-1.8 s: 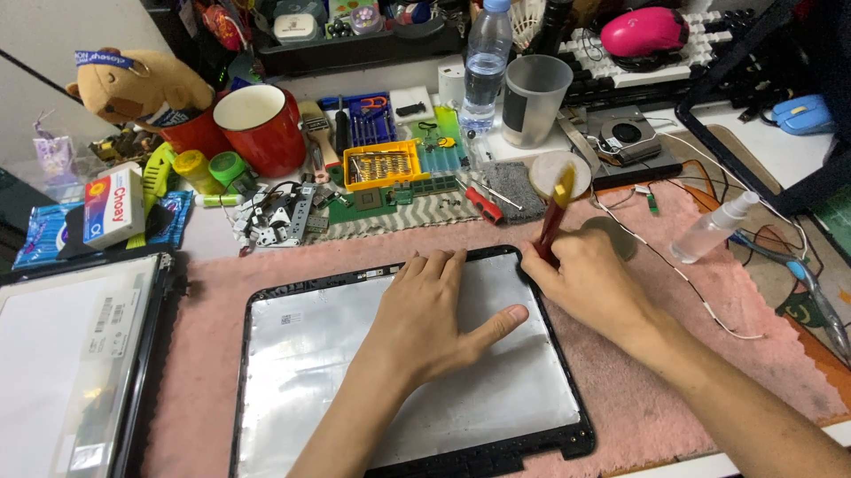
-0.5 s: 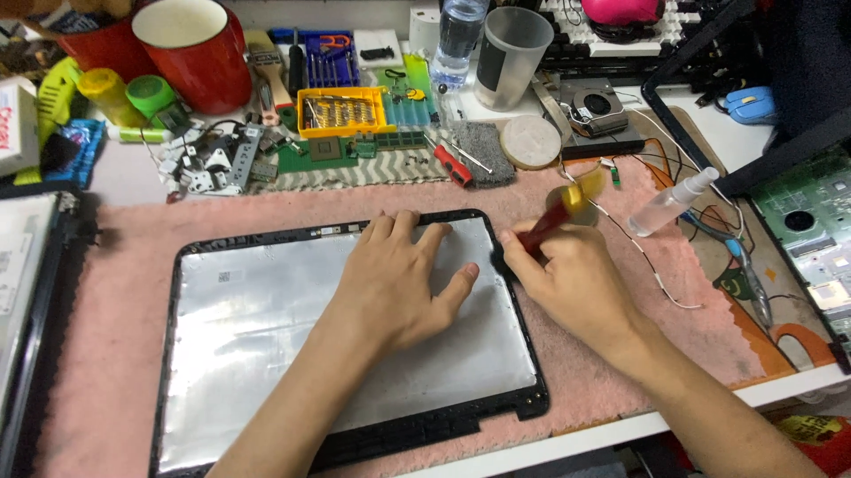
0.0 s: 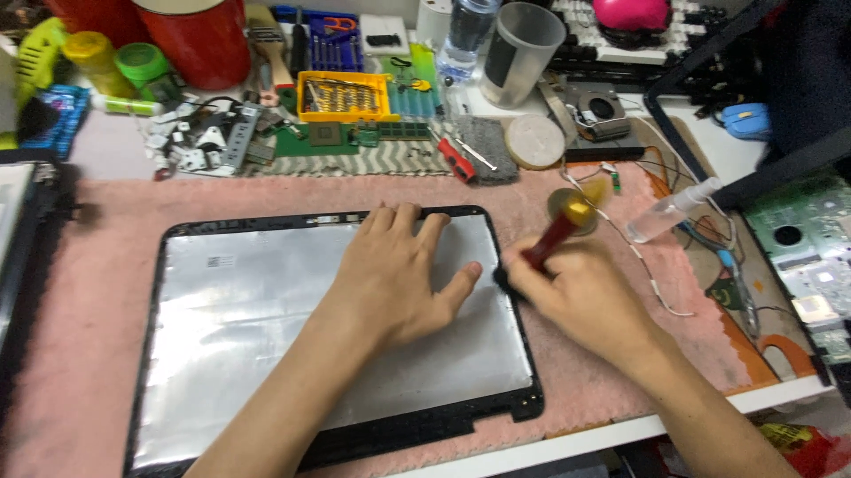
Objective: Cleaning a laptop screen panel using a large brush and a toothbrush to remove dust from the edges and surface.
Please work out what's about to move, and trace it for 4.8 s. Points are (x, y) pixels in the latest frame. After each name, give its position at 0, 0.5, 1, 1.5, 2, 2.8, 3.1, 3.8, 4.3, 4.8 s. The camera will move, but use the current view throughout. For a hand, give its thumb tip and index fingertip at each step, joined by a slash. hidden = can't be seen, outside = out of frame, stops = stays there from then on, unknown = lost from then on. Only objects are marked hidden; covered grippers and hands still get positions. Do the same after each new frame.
large brush with red and yellow handle: (551, 239) (563, 263) (599, 337) (655, 394) (679, 259) (665, 249) (728, 302) outside (625, 446) outside
black laptop screen cover with silver foil lining: (332, 339) (332, 339) (332, 339) (332, 339) (332, 339) (332, 339) (332, 339) (361, 361) (344, 355) (333, 337)
left hand: (474, 268)/(443, 222) (477, 269)/(446, 217) (480, 268)/(447, 214) (478, 267)/(445, 217) (473, 262)/(445, 218) (464, 276)/(458, 239) (510, 463)/(517, 408) (468, 440)/(498, 381) (468, 434)/(486, 355) (466, 453)/(496, 380)
right hand: (508, 262)/(527, 295) (524, 297)/(524, 317) (538, 338)/(548, 358) (549, 361)/(547, 368) (568, 261)/(557, 249) (587, 216)/(583, 208) (660, 268)/(651, 261) (605, 469)/(593, 451) (557, 441)/(552, 433) (790, 404)/(795, 396)

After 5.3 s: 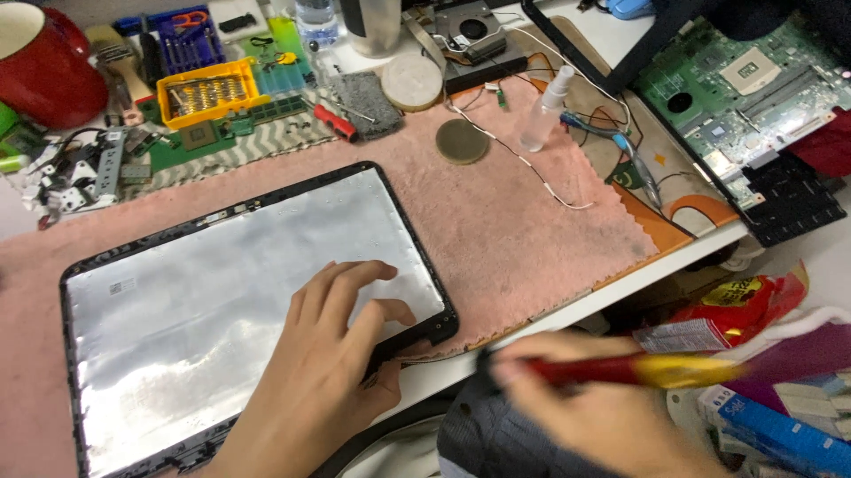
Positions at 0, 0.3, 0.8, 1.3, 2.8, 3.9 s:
large brush with red and yellow handle: (605, 369) (545, 351) outside outside outside (392, 115)
black laptop screen cover with silver foil lining: (253, 319) (242, 317) (263, 284) (204, 275) stops
left hand: (384, 372)/(403, 322) (385, 366)/(391, 316) (411, 339)/(417, 340) (383, 52)/(363, 17) (415, 4)/outside (317, 246)/(287, 187)
right hand: (509, 368)/(506, 357) (485, 348)/(483, 342) (767, 209)/(768, 197) outside outside (367, 146)/(373, 151)

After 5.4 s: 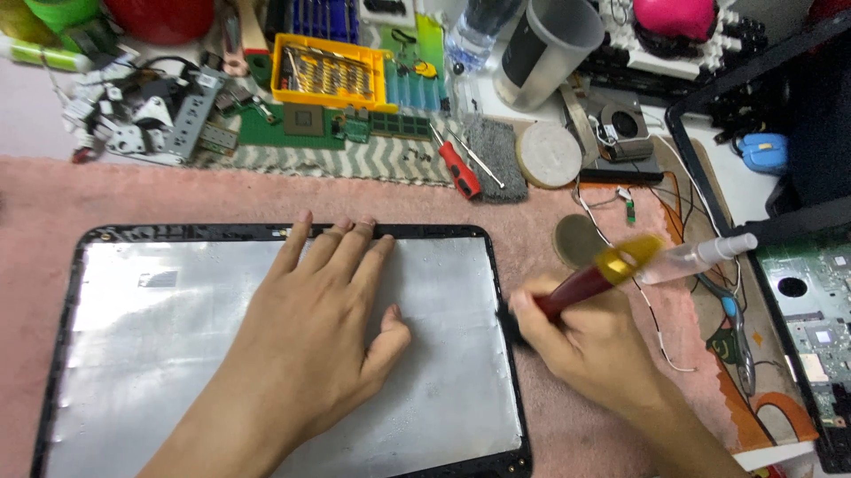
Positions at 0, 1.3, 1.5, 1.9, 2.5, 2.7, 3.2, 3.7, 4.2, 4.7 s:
large brush with red and yellow handle: (578, 285) (553, 255) (543, 270) (616, 263) (625, 271) (612, 214) (550, 215) (571, 228) (599, 200) (563, 205)
left hand: (401, 314)/(388, 240) (396, 291)/(390, 243) (396, 291)/(389, 242) (398, 289)/(390, 244) (399, 287)/(393, 239) stops
right hand: (518, 302)/(519, 316) (508, 289)/(506, 305) (504, 297)/(502, 313) (545, 267)/(527, 258) (528, 252)/(548, 248) (526, 238)/(530, 211) (504, 241)/(503, 235) (519, 249)/(513, 251) (524, 203)/(516, 182) (513, 231)/(506, 240)

